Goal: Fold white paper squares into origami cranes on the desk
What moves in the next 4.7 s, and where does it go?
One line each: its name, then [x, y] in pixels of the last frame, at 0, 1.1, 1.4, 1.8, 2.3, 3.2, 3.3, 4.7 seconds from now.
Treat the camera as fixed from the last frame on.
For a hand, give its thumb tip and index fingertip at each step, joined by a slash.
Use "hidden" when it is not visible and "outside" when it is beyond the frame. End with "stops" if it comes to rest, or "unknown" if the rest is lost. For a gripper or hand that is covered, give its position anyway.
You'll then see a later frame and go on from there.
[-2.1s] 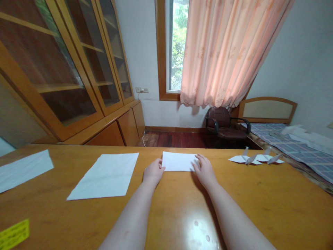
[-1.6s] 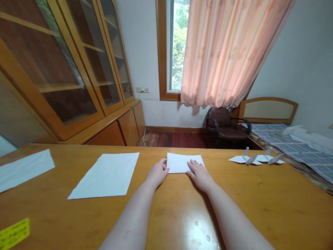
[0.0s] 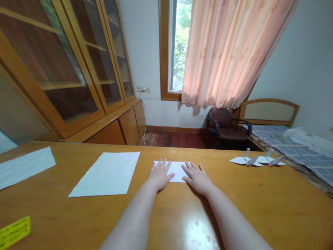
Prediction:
white origami paper square: [176, 172] [179, 173] [178, 173] [179, 172] [181, 171] [181, 169] [181, 170] [186, 157]
left hand: [174, 174]/[171, 162] [175, 175]/[173, 163] [175, 175]/[173, 162] [175, 175]/[173, 162] [174, 174]/[170, 161] [171, 171]/[167, 160] [171, 171]/[167, 160] [168, 162]/[167, 162]
right hand: [183, 177]/[182, 165] [193, 168]/[191, 159] [186, 174]/[187, 163] [188, 172]/[192, 162] [197, 167]/[204, 161] [196, 167]/[198, 160] [197, 167]/[199, 159] [204, 157]/[202, 161]

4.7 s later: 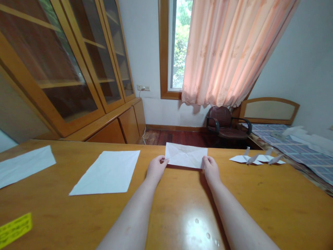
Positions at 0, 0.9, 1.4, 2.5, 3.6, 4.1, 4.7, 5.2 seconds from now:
white origami paper square: [186, 156] [177, 156] [180, 156] [181, 157] [182, 156] [181, 159] [180, 160] [177, 163]
left hand: [168, 160]/[168, 160] [171, 167]/[175, 167] [161, 163]/[162, 153] [161, 160]/[163, 158] [165, 161]/[163, 163] [165, 164]/[162, 166] [163, 163]/[162, 158] [177, 174]/[178, 164]
right hand: [205, 156]/[202, 160] [192, 167]/[195, 153] [193, 166]/[188, 164] [196, 162]/[194, 164] [197, 163]/[200, 169] [197, 165]/[200, 171] [196, 166]/[200, 169] [193, 167]/[196, 161]

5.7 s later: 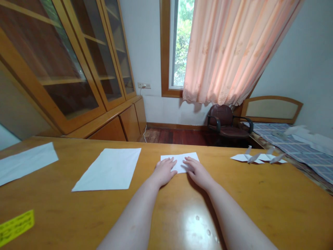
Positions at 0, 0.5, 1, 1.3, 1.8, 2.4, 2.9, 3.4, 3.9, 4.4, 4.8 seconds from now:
white origami paper square: [180, 163] [181, 165] [180, 164] [180, 164] [181, 164] [181, 162] [182, 163] [182, 163] [182, 162] [178, 154] [178, 150]
left hand: [176, 171]/[177, 161] [175, 170]/[177, 160] [169, 166]/[168, 156] [164, 163]/[161, 155] [182, 177]/[182, 164] [170, 164]/[156, 155] [170, 165]/[163, 155] [169, 164]/[164, 152] [168, 165]/[165, 154] [165, 158]/[162, 149] [171, 159]/[175, 157]
right hand: [189, 170]/[183, 162] [185, 171]/[187, 160] [189, 168]/[195, 158] [193, 166]/[197, 158] unknown

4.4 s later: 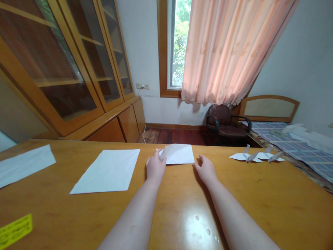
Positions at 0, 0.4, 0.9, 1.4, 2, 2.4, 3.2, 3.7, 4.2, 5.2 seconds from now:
white origami paper square: [177, 154] [177, 151] [181, 158] [181, 161] [181, 158] stops
left hand: [164, 158]/[161, 150] [170, 159]/[174, 158] [171, 169]/[180, 167] [170, 171]/[176, 162] [164, 164]/[167, 159] [165, 161]/[165, 159] [158, 162]/[158, 157] [173, 163]/[174, 155] [181, 177]/[182, 163] [177, 170]/[174, 159]
right hand: [195, 163]/[199, 156] [195, 162]/[201, 152] [196, 163]/[198, 151] [195, 168]/[190, 159] [198, 164]/[195, 159] [198, 162]/[199, 160] [202, 163]/[206, 158] [206, 164]/[207, 159] [188, 166]/[185, 158] [188, 166]/[192, 159]

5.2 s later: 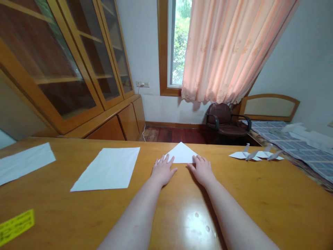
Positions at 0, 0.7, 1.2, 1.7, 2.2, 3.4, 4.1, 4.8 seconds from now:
white origami paper square: [182, 155] [179, 153] [177, 153] [177, 154] [178, 147] [181, 153] stops
left hand: [177, 168]/[174, 157] [169, 162]/[155, 156] [166, 159]/[162, 156] [165, 160]/[163, 156] [166, 155]/[165, 157] [170, 163]/[175, 162] [166, 160]/[168, 151] [168, 161]/[170, 160]
right hand: [188, 164]/[192, 158] [195, 159]/[200, 154] [188, 165]/[187, 160] [188, 165]/[187, 161] [189, 164]/[189, 158] [195, 161]/[191, 154] [199, 165]/[197, 167] [199, 165]/[195, 161]

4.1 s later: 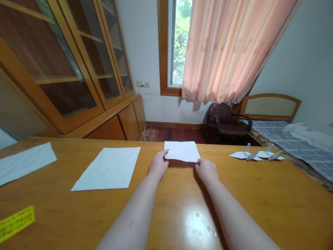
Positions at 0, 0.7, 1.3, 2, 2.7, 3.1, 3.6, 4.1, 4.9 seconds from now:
left hand: [166, 160]/[169, 151] [168, 161]/[171, 160] [172, 162]/[174, 155] [167, 160]/[165, 155] [165, 161]/[161, 156] [164, 161]/[162, 155] [165, 161]/[163, 155] [164, 161]/[162, 156] [180, 173]/[181, 161]
right hand: [199, 165]/[197, 167] [200, 165]/[196, 161] [195, 162]/[192, 161] [196, 160]/[201, 153] [197, 162]/[202, 154] [197, 162]/[199, 154] [185, 173]/[181, 163] [189, 164]/[187, 163] [189, 164]/[193, 155]

